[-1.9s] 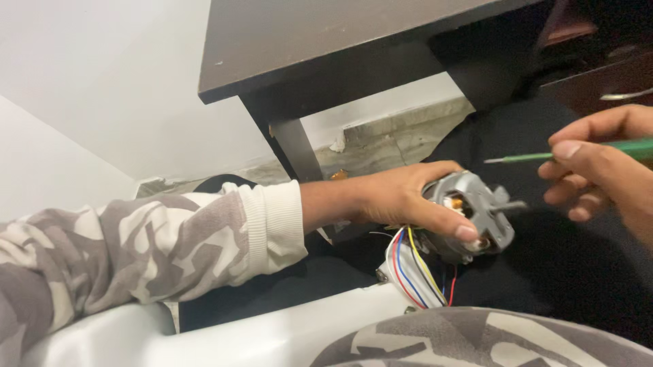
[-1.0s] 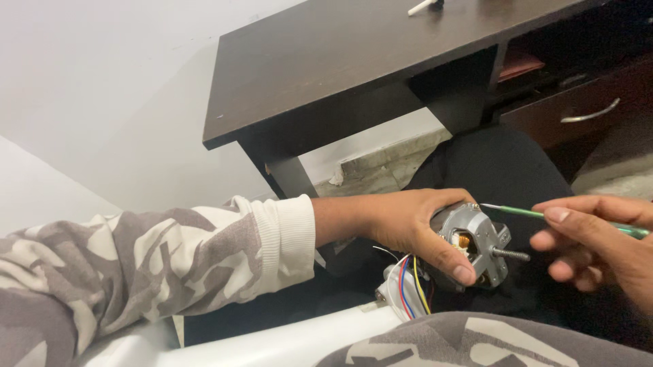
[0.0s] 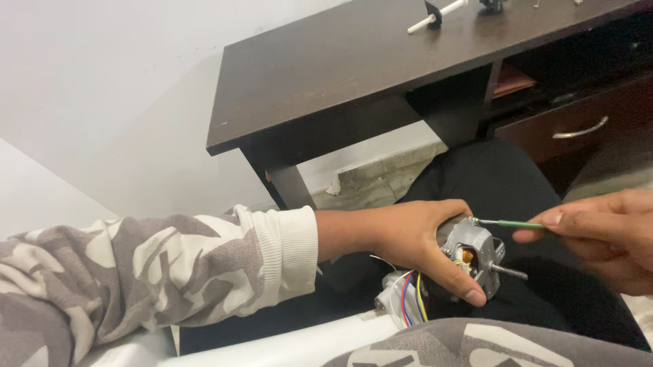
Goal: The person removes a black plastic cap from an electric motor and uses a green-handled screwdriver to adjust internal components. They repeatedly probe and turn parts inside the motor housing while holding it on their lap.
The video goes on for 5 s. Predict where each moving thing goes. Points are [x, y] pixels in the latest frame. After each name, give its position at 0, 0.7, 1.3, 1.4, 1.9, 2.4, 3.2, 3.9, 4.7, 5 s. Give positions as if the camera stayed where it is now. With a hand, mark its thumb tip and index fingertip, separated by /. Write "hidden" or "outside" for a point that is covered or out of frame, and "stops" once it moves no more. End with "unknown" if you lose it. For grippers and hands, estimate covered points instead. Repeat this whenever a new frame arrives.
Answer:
grey metal electric motor: [470, 257] [470, 258] [470, 259] [472, 260] [474, 258] [475, 260] [471, 258] [472, 258] [460, 245] [450, 243]
green-handled screwdriver: [556, 228] [552, 232] [550, 236] [552, 246] [537, 236] [552, 254] [543, 243] [530, 233] [556, 235] [544, 233]
left hand: [475, 304]/[464, 244] [470, 303]/[464, 248] [470, 308]/[467, 250] [471, 311]/[470, 246] [474, 308]/[468, 247] [475, 313]/[469, 248] [471, 308]/[465, 239] [470, 309]/[472, 239] [461, 293]/[450, 209] [459, 291]/[443, 216]
right hand: [551, 216]/[545, 238] [539, 225]/[535, 243] [544, 236]/[536, 251] [549, 230]/[522, 259] [520, 231]/[521, 245] [532, 235]/[523, 249] [531, 233]/[538, 252] [537, 230]/[546, 248] [533, 225]/[535, 230] [525, 225]/[525, 231]

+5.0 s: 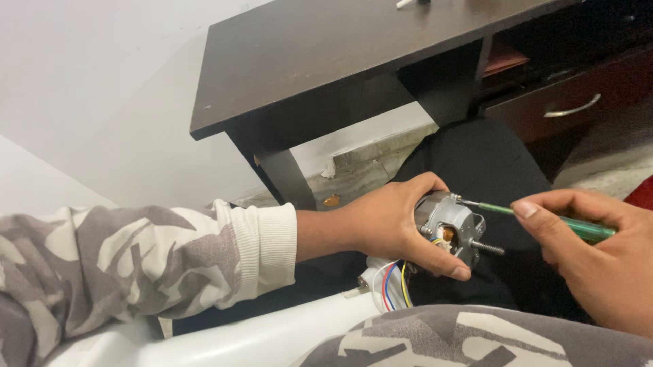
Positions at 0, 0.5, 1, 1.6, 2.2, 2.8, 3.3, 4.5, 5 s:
green-handled screwdriver: [546, 219] [541, 223] [538, 216] [542, 218] [538, 225] [533, 223] [524, 221] [534, 218] [524, 211]
left hand: [456, 277]/[443, 202] [445, 237]/[425, 224] [437, 248]/[428, 210] [436, 252]/[438, 213] [434, 256]/[437, 208] [436, 252]/[436, 203] [434, 258]/[431, 204] [438, 257]/[432, 202] [439, 256]/[433, 200]
right hand: [526, 211]/[526, 217] [529, 213]/[523, 223] [535, 206]/[525, 214] [537, 208]/[529, 219] [535, 216]/[524, 227] [533, 216]/[521, 224] [534, 210]/[513, 230] [526, 220]/[528, 221] [514, 219]/[510, 211]

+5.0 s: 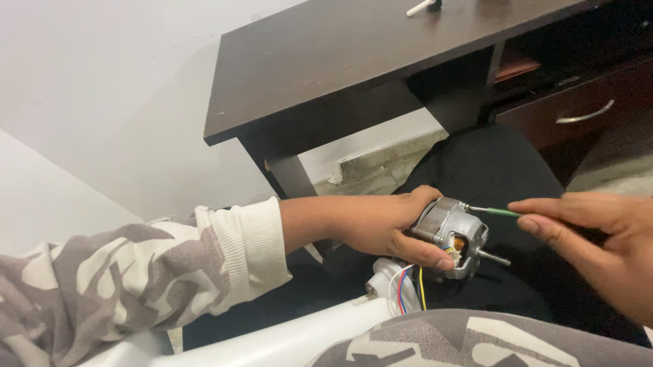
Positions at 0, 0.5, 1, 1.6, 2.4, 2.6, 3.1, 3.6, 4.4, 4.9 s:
green-handled screwdriver: [536, 216] [539, 217] [540, 220] [547, 217] [542, 226] [542, 233] [539, 218] [551, 230] [554, 233] [545, 228]
left hand: [449, 265]/[441, 206] [453, 268]/[439, 205] [449, 266]/[440, 198] [444, 271]/[446, 195] [447, 268]/[445, 196] [447, 268]/[445, 196] [455, 268]/[449, 191] [457, 271]/[452, 195] [454, 274]/[447, 202] [451, 270]/[450, 202]
right hand: [525, 224]/[521, 216] [530, 223]/[531, 227] [538, 208]/[536, 230] [550, 200]/[545, 217] [524, 235]/[525, 225] [530, 213]/[511, 245] [528, 234]/[516, 225] [538, 234]/[531, 226] [540, 234]/[551, 234] [537, 227]/[537, 234]

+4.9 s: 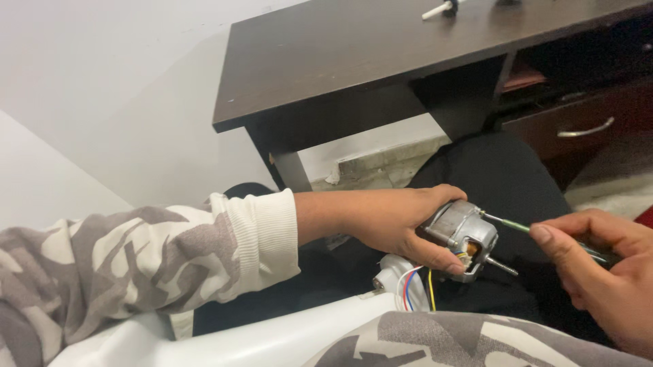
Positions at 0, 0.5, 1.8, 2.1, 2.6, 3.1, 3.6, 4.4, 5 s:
green-handled screwdriver: [553, 238] [547, 246] [556, 229] [543, 227] [550, 223] [554, 221] [548, 218] [557, 229] [543, 235]
left hand: [461, 272]/[460, 205] [457, 263]/[461, 204] [458, 269]/[463, 196] [451, 264]/[457, 197] [455, 268]/[460, 200] stops
right hand: [545, 235]/[544, 243] [548, 233]/[529, 248] [532, 227]/[541, 222] [548, 227]/[543, 246] [534, 234]/[535, 231] [529, 228]/[532, 218] [551, 208]/[544, 232] [566, 205]/[529, 217] [528, 251]/[519, 227]

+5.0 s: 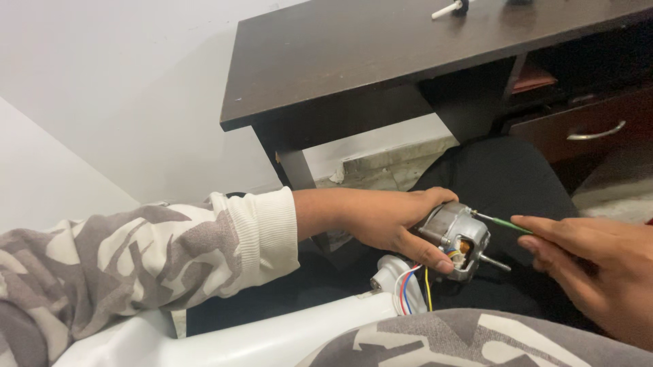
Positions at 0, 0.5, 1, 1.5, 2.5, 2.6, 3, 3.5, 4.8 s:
green-handled screwdriver: [539, 236] [536, 229] [547, 235] [542, 223] [520, 220] [530, 222] [534, 223] [523, 218] [528, 227]
left hand: [449, 268]/[452, 205] [451, 267]/[442, 202] [446, 267]/[446, 204] [445, 264]/[443, 204] [439, 263]/[438, 203] [436, 264]/[436, 204] [441, 265]/[445, 204] [441, 262]/[448, 201] [443, 266]/[467, 206]
right hand: [524, 251]/[515, 228] [540, 229]/[530, 239] [557, 210]/[532, 245] [521, 218]/[527, 219] [511, 239]/[497, 210] [517, 228]/[517, 218] [506, 232]/[522, 224] [524, 214]/[522, 231] [529, 228]/[524, 227]

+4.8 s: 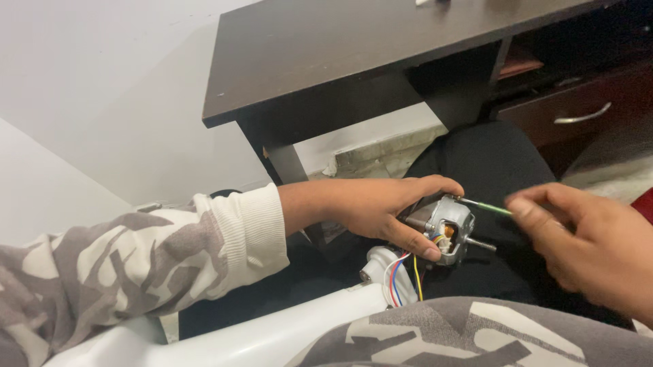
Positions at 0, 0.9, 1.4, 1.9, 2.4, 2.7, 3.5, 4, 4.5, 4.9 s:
green-handled screwdriver: [522, 216] [525, 212] [526, 206] [530, 201] [522, 215] [526, 220] [517, 212] [534, 200] [523, 198] [533, 204]
left hand: [438, 258]/[462, 197] [437, 259]/[458, 198] [439, 260]/[459, 198] [437, 258]/[458, 198] [434, 262]/[454, 198] [438, 262]/[459, 193] [440, 264]/[461, 196] [438, 258]/[455, 198] [439, 248]/[444, 192] [442, 253]/[442, 196]
right hand: [523, 218]/[519, 217] [521, 201]/[522, 231] [528, 190]/[518, 200] [524, 176]/[529, 217] [518, 196]/[507, 216] [522, 203]/[513, 239] [504, 217]/[505, 224] [515, 200]/[527, 204] [492, 202]/[520, 216] [520, 199]/[514, 198]

